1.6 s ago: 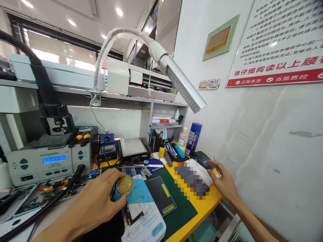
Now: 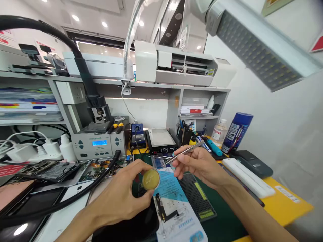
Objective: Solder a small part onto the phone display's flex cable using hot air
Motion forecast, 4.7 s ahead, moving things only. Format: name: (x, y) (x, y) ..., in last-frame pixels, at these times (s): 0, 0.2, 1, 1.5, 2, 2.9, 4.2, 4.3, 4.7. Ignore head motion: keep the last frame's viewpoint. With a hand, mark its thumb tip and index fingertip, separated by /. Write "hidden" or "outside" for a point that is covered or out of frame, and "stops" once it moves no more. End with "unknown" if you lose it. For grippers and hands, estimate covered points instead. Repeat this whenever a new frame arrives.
metal tweezers: (184, 153) (177, 159) (178, 167) (179, 172) (181, 174) (181, 175) (177, 173) stops
round tin of yellow flux: (151, 179) (152, 182) (152, 185) (153, 188) (154, 189) stops
left hand: (147, 188)/(152, 174) (149, 192)/(155, 178) (148, 195)/(156, 178) (148, 198)/(156, 183) (152, 190)/(155, 177) (151, 199)/(157, 182) (155, 199)/(155, 182) (155, 198)/(155, 181) (156, 197)/(150, 183)
right hand: (180, 155)/(176, 155) (171, 162)/(170, 162) (169, 171)/(169, 172) (168, 179)/(167, 179) (170, 181)/(167, 181) (170, 183)/(168, 182) (168, 179)/(167, 182) stops

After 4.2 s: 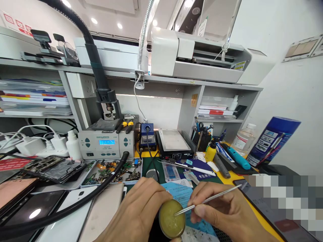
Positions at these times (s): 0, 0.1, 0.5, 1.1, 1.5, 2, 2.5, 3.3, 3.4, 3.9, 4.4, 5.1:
metal tweezers: (209, 199) (209, 199) (207, 198) (208, 198) (206, 198) (205, 197) (201, 195) (212, 193) (209, 189) (209, 188) (212, 190) (206, 193)
round tin of yellow flux: (172, 218) (172, 219) (172, 216) (172, 214) (173, 214) (173, 215) (174, 215) (172, 212) (173, 212) (171, 208) (169, 207) (153, 178)
left hand: (174, 230)/(174, 206) (174, 229)/(174, 204) (175, 226)/(167, 205) (173, 214)/(162, 210) (176, 211)/(162, 211) (172, 210)/(161, 210) (175, 212)/(161, 212) (173, 208)/(168, 204) (174, 209)/(168, 202) (167, 209)/(165, 200) (168, 208)/(166, 199) (154, 187)/(153, 168)
right hand: (196, 206)/(194, 210) (195, 207)/(194, 212) (194, 204)/(194, 206) (193, 201)/(191, 203) (193, 202)/(191, 205) (193, 200)/(191, 203) (193, 195)/(193, 203) (203, 198)/(202, 197) (202, 190)/(199, 187) (204, 187)/(203, 186) (208, 192)/(203, 189) (201, 192)/(200, 194)

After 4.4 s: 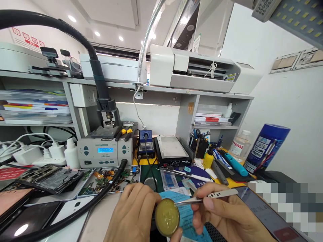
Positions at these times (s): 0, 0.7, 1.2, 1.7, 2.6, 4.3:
metal tweezers: (207, 198) (203, 200) (217, 169) (219, 157) (222, 158) (212, 185)
round tin of yellow flux: (167, 216) (151, 186) (170, 189) (175, 152) hidden (169, 180)
hot air gun handpiece: (101, 86) (101, 86) (101, 86) (101, 86) (101, 86) (52, 42)
left hand: (166, 217)/(163, 208) (152, 196)/(151, 176) (173, 199)/(172, 180) (180, 156)/(174, 152) (170, 185)/(164, 182) (47, 10)/(54, 40)
right hand: (203, 199)/(199, 197) (197, 199)/(196, 202) (212, 164)/(211, 168) (219, 151)/(212, 149) (217, 152)/(211, 151) (211, 185)/(201, 183)

